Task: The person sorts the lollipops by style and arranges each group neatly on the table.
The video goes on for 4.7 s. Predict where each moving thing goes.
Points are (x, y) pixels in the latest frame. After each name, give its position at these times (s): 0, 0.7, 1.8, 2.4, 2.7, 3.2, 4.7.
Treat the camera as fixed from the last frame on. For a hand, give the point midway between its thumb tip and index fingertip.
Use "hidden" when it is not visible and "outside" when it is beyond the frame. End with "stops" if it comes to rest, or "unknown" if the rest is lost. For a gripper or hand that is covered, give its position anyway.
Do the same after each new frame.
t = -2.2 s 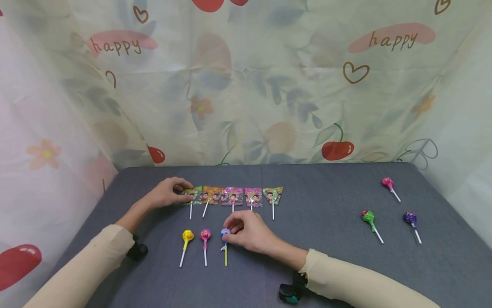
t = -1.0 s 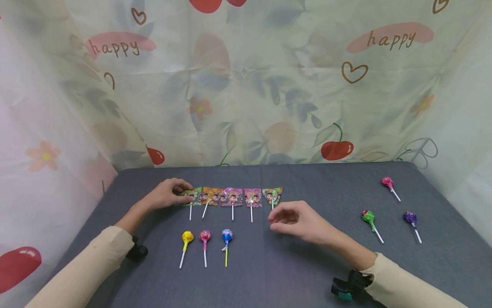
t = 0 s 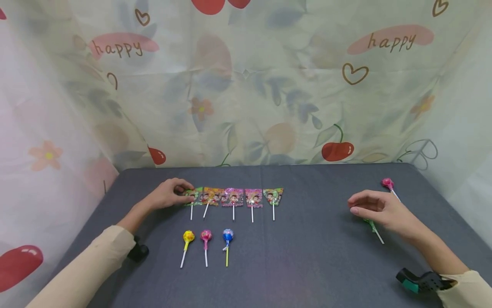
green round lollipop: (372, 225) (372, 225) (371, 224) (346, 217) (323, 223) (286, 236) (247, 243)
right hand: (348, 203) (366, 204) (359, 213) (336, 206) (314, 212) (280, 225) (242, 232)

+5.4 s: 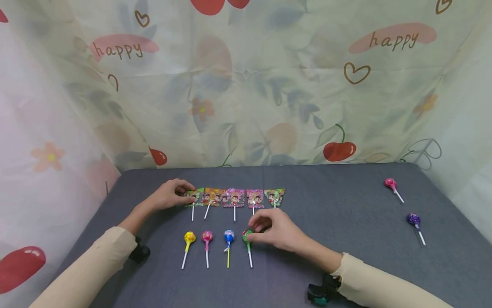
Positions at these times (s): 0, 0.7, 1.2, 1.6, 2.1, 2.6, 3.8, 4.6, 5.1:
purple round lollipop: (416, 226) (416, 226) (416, 226) (416, 226) (416, 226) (417, 226) (367, 217) (310, 234) (288, 241)
right hand: (248, 230) (301, 219) (342, 215) (368, 210) (398, 201) (402, 212) (358, 205) (306, 222) (285, 229)

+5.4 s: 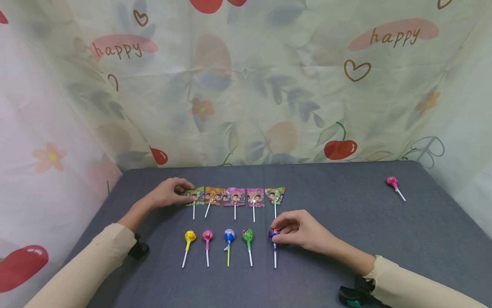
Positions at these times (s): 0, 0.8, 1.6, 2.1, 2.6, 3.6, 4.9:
right hand: (272, 232) (262, 233) (263, 233) (266, 233) (263, 234) (288, 224) (390, 181)

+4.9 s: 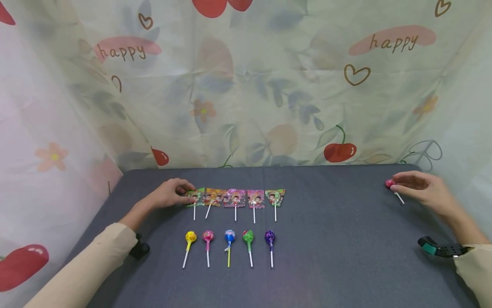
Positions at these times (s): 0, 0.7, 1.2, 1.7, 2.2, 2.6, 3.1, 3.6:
bright pink round lollipop: (394, 190) (394, 190) (382, 191) (340, 208) (301, 231) (288, 241) (285, 244) (285, 244)
right hand: (388, 184) (382, 182) (373, 185) (334, 200) (297, 220) (285, 230) (282, 234) (282, 234)

